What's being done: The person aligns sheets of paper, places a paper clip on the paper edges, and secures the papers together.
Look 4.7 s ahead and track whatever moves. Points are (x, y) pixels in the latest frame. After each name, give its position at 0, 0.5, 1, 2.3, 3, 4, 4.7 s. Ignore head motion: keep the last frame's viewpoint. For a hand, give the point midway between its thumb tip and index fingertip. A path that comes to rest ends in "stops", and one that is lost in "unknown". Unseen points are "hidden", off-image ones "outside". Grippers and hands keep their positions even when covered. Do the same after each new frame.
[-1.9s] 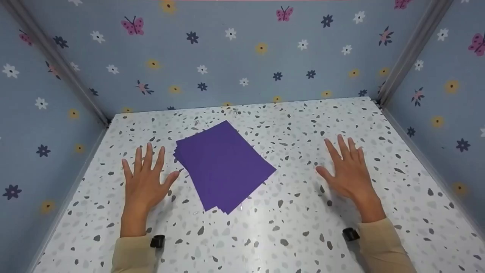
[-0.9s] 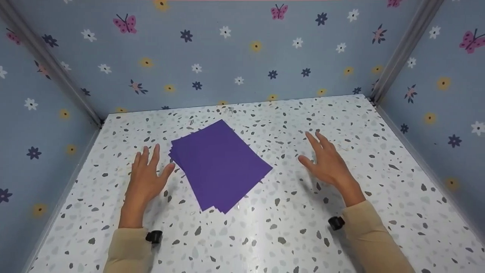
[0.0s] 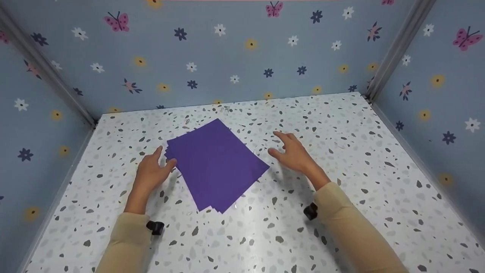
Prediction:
stack of purple paper sheets: (215, 164) (215, 164) (215, 164) (216, 163) (221, 162) (232, 163) (240, 165)
left hand: (162, 149) (169, 151) (174, 152) (182, 150) (191, 147) (202, 144) (210, 144)
right hand: (266, 137) (254, 143) (250, 147) (242, 158) (249, 162) (258, 171) (264, 178)

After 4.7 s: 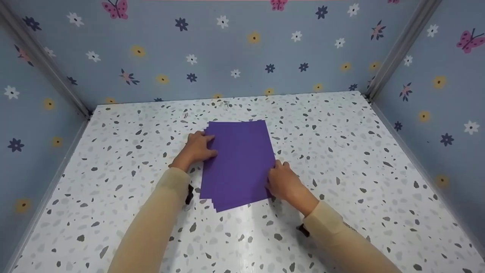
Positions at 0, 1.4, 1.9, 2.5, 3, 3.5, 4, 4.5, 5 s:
left hand: (209, 139) (203, 145) (203, 146) (199, 144) (196, 144) (197, 142) (201, 143) stops
right hand: (264, 175) (274, 152) (278, 146) (281, 143) (281, 143) (279, 142) (275, 142) stops

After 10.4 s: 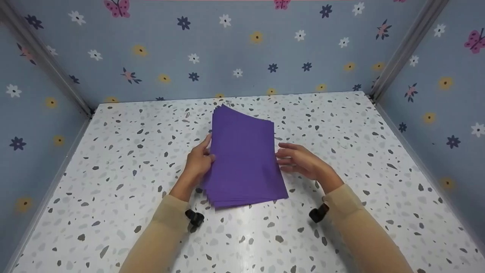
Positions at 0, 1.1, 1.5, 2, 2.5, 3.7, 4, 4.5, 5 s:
stack of purple paper sheets: (245, 157) (245, 153) (245, 150) (243, 147) (242, 144) (243, 142) (242, 142) (244, 141) (245, 139)
left hand: (206, 141) (206, 140) (206, 138) (204, 135) (201, 132) stops
right hand: (273, 146) (275, 139) (273, 135) (271, 131) (268, 129) (271, 129) stops

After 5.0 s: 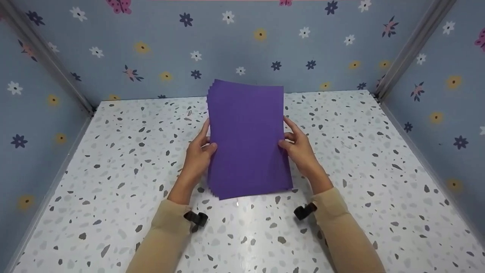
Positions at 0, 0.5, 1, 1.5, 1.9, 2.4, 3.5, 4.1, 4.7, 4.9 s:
stack of purple paper sheets: (248, 138) (247, 136) (247, 133) (248, 130) (248, 128) (249, 126) (250, 123) stops
right hand: (276, 126) (276, 124) (277, 121) (279, 119) (280, 117) (282, 116) stops

